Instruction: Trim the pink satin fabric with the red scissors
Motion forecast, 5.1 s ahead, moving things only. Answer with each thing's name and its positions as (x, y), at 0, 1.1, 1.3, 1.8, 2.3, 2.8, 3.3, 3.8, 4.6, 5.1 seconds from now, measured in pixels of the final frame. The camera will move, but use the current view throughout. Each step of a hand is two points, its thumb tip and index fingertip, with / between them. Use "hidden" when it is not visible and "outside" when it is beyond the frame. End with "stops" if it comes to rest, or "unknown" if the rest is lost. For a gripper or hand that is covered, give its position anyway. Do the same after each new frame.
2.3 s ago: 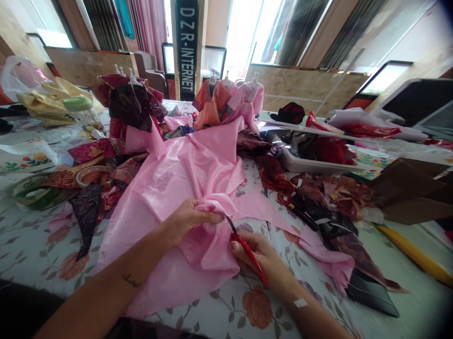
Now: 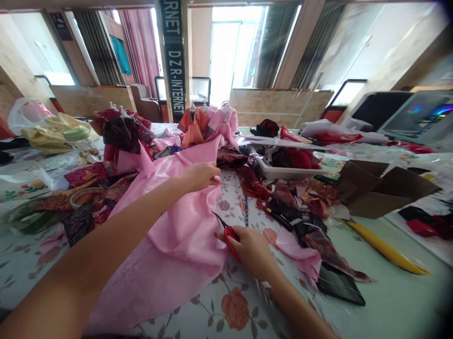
red-handled scissors: (229, 235) (239, 224) (233, 228) (230, 232) (231, 230) (231, 231) (221, 245) (222, 247) (235, 231) (231, 234)
left hand: (218, 178)/(218, 178) (189, 167)/(191, 170) (195, 189)/(197, 189) (131, 205)/(118, 204) (146, 195)/(142, 200) (196, 194)/(197, 196) (159, 215)/(160, 216) (214, 210)/(213, 204) unknown
right hand: (218, 232)/(237, 245) (231, 218)/(242, 236) (228, 224)/(237, 238) (221, 227)/(231, 242) (221, 226)/(237, 243) (223, 224)/(236, 240) (221, 242)/(227, 250) (221, 244)/(226, 250) (231, 226)/(238, 239) (227, 230)/(237, 243)

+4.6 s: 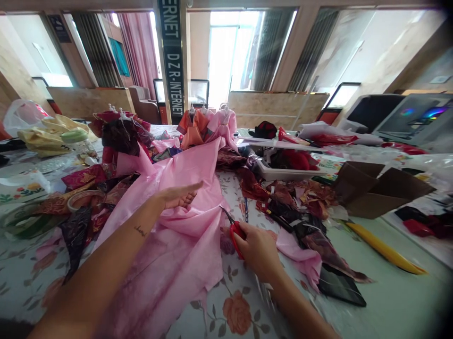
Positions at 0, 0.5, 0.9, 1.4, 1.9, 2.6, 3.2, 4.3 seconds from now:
red-handled scissors: (235, 233) (231, 236) (230, 236) (227, 238) (228, 237) (230, 235) (226, 239) (224, 239)
right hand: (231, 227)/(239, 241) (228, 231)/(237, 245) (226, 233)/(238, 245) (219, 234)/(235, 249) (219, 233)/(235, 249) (222, 231)/(237, 248) (219, 235)/(233, 249) (209, 238)/(225, 253)

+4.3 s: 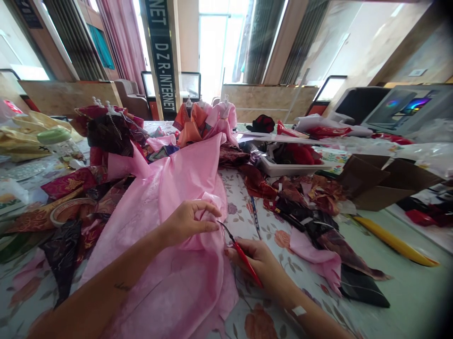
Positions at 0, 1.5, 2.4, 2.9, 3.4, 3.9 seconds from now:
left hand: (221, 226)/(222, 217) (224, 233)/(227, 216) (224, 233)/(228, 216) (222, 226)/(226, 214) (222, 233)/(228, 218) (224, 236)/(230, 221)

